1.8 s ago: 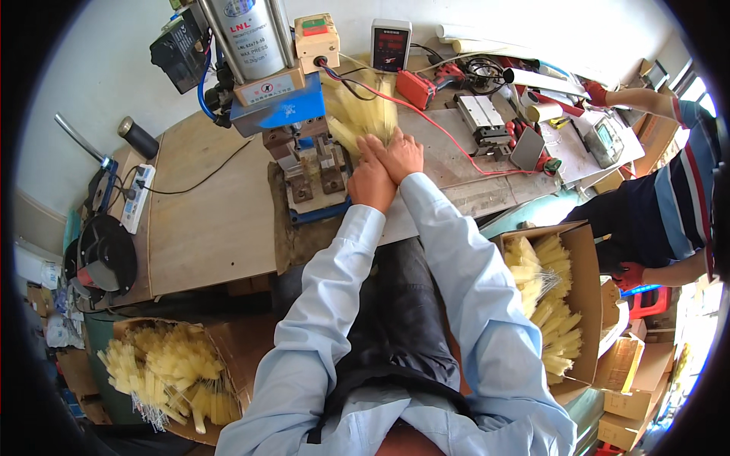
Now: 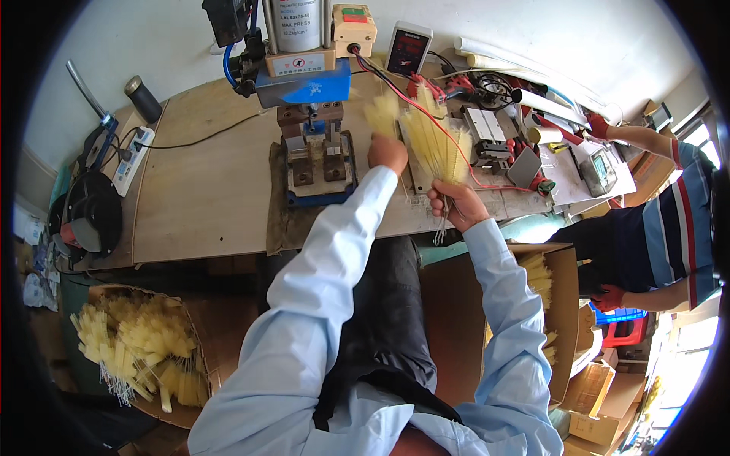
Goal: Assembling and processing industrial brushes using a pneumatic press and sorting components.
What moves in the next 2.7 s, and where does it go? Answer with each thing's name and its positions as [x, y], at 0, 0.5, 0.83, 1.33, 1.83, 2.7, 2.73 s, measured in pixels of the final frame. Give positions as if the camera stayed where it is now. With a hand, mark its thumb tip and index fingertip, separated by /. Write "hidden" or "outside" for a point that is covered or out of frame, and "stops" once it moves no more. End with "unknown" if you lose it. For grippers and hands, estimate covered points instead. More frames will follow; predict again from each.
large bunch of yellow bottle brushes: [438, 154] [419, 149] [427, 157] [417, 165] [430, 180] [432, 215] [432, 215]
left hand: [393, 143]/[377, 135] [395, 167]/[400, 174] [397, 170]/[401, 177] [367, 148]/[371, 151] [366, 128]/[377, 124] [417, 175]/[427, 176] [419, 174]/[429, 175]
right hand: [439, 182]/[433, 186] [401, 184]/[397, 183] [405, 187]/[399, 189] [404, 202]/[398, 204] [419, 230]/[420, 234] [419, 253]/[418, 242] [420, 253]/[420, 242]

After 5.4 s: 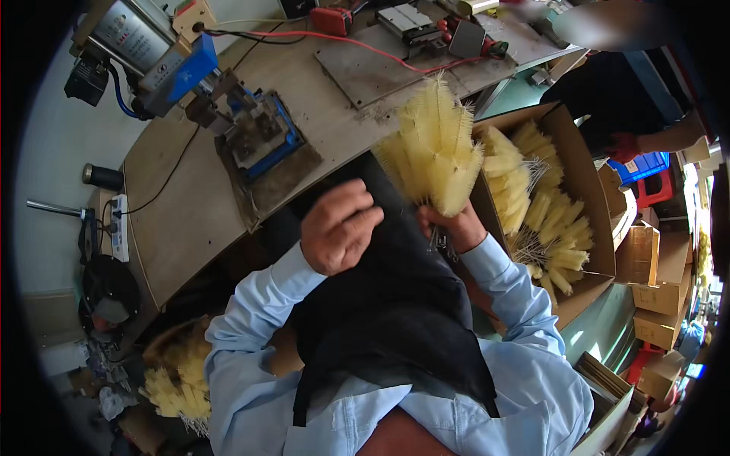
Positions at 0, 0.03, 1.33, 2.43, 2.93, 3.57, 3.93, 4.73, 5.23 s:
large bunch of yellow bottle brushes: [436, 160] [433, 167] [505, 259] [538, 244] stops
left hand: [375, 226]/[380, 209] [364, 212]/[365, 189] [377, 190]/[373, 173] [367, 169]/[370, 155] [392, 213]/[392, 209] [407, 214]/[406, 211] [413, 205]/[412, 201] [359, 256]/[355, 258] [359, 240]/[356, 238]
right hand: [424, 209]/[423, 204] [429, 214]/[428, 209] [526, 234]/[522, 233] [492, 208]/[492, 196] [494, 244]/[499, 235] [499, 252]/[498, 237] [494, 259]/[501, 246] [504, 255]/[502, 242] [499, 253]/[501, 248]

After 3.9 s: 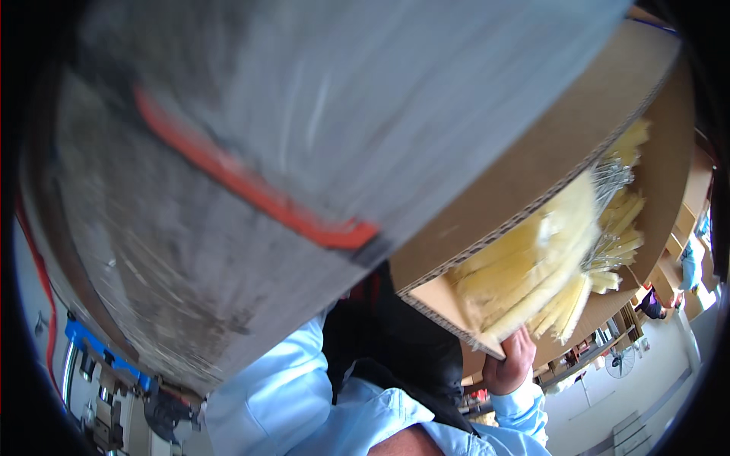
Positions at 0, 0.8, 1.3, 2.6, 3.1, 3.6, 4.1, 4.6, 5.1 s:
yellow wire-handled bottle brush: hidden hidden hidden hidden [281, 355] [281, 330] [389, 181] [393, 193] [395, 209]
yellow wire-handled bottle brush: hidden hidden hidden hidden hidden hidden [342, 242] [342, 254] [333, 290]
left hand: [363, 130]/[360, 123] [320, 208]/[317, 208] [310, 196]/[307, 192] [267, 167]/[271, 165] [275, 326]/[293, 317] [246, 311]/[262, 304] [293, 230]/[294, 227] [329, 207]/[326, 205] [299, 187]/[293, 183]
right hand: [485, 347]/[499, 327] [500, 345]/[501, 325] [495, 335]/[498, 330] [484, 343]/[501, 319] [303, 345]/[265, 345] [303, 316]/[305, 313] [365, 208]/[353, 203] [374, 225]/[361, 222] [363, 242]/[351, 242]

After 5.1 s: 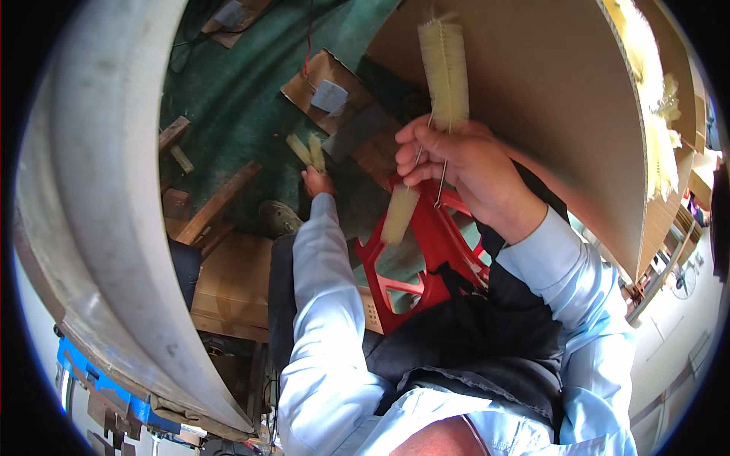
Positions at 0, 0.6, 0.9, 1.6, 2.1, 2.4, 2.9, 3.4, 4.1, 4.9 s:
yellow wire-handled bottle brush: [445, 74] [457, 89] [449, 78] [457, 70] [446, 76] [394, 81] [487, 131] [447, 423] [440, 424] outside
yellow wire-handled bottle brush: [399, 213] [411, 218] [414, 218] [412, 228] [405, 232] [379, 239] [359, 235] [340, 338] hidden hidden
small bunch of yellow bottle brushes: [308, 152] [366, 225] [345, 206] [288, 157] [289, 120] [291, 122] [306, 192] [272, 320] [412, 203] [360, 181]
left hand: [322, 168]/[314, 166] [358, 229]/[355, 230] [369, 214]/[364, 216] [302, 179]/[301, 179] [290, 145]/[285, 144] [297, 149]/[296, 151] [330, 228]/[332, 237] [351, 307]/[365, 294] [417, 217]/[409, 212] [347, 222]/[340, 215]
right hand: [422, 128]/[404, 139] [427, 122]/[409, 141] [422, 129]/[401, 145] [429, 129]/[408, 151] [419, 140]/[401, 159] [383, 148]/[368, 162] [409, 200]/[389, 198] [432, 386]/[431, 398] [488, 328]/[469, 316] [418, 363]/[426, 366]

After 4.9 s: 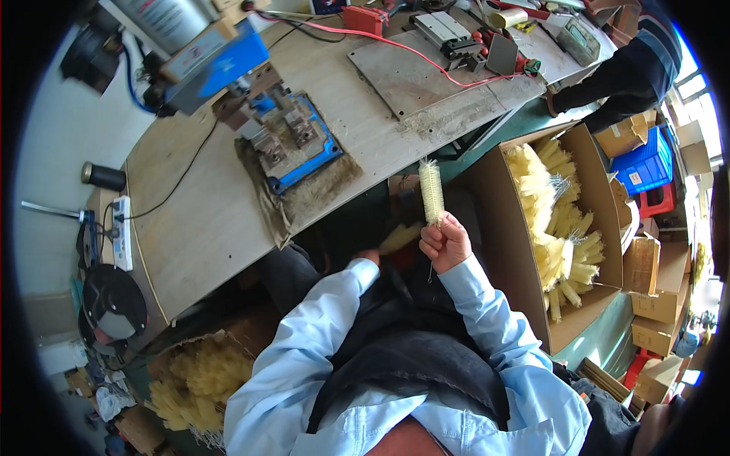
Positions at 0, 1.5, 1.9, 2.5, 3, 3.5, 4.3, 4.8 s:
yellow wire-handled bottle brush: [431, 193] [276, 157] [297, 133] [299, 132] [308, 65] stops
small bunch of yellow bottle brushes: [399, 238] [184, 209] [186, 204] [186, 201] [199, 217] [215, 240] [187, 225] [185, 223]
yellow wire-handled bottle brush: hidden hidden hidden hidden [238, 175] [269, 159] [252, 142] [252, 148]
left hand: [376, 254]/[374, 250] [220, 206]/[227, 199] [224, 205]/[232, 198] [218, 208]/[228, 196] [253, 210]/[253, 201] [268, 235]/[276, 222] [230, 211]/[240, 202] [231, 209]/[241, 202]
right hand: [441, 215]/[441, 220] [296, 171]/[302, 183] [315, 148]/[317, 158] [318, 145]/[321, 155] [318, 139]/[325, 130] [276, 169]/[276, 189] [258, 128]/[250, 160] [252, 148]/[244, 156]

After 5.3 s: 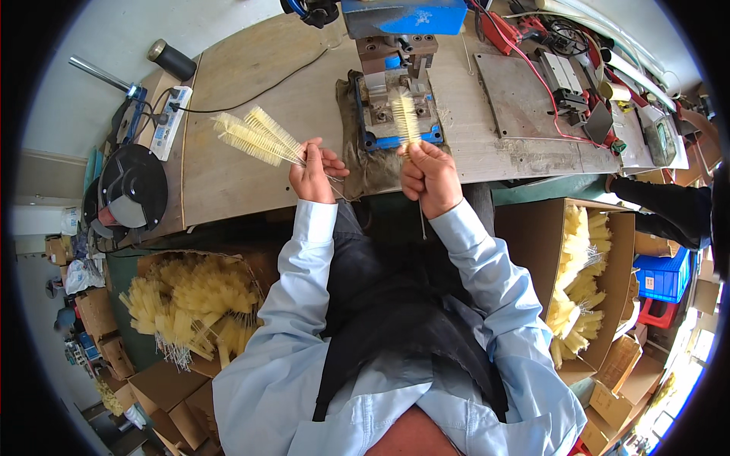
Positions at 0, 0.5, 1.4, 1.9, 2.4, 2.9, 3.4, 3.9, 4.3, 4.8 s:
small bunch of yellow bottle brushes: [257, 137] [258, 137] [312, 137] [281, 141] [320, 104] [340, 110] [291, 110] [286, 116] stops
yellow wire-handled bottle brush: [405, 119] [420, 108] [463, 57] hidden hidden hidden hidden hidden hidden hidden
yellow wire-handled bottle brush: hidden hidden [341, 134] [378, 116] [368, 164] [371, 174] [385, 118] [381, 105] [379, 86] [358, 104]
left hand: [310, 145]/[320, 141] [312, 145]/[321, 141] [346, 171]/[364, 167] [330, 168]/[347, 163] [356, 141]/[367, 133] [360, 148]/[375, 152] [321, 134]/[334, 132] [313, 136]/[325, 134] stops
right hand: [412, 142]/[401, 150] [430, 125]/[421, 136] [378, 152]/[379, 146] [391, 130]/[380, 142] [377, 168]/[368, 179] [377, 177]/[366, 191] [396, 131]/[375, 159] [394, 110]/[370, 131] [415, 91]/[366, 115] [367, 115]/[351, 126]

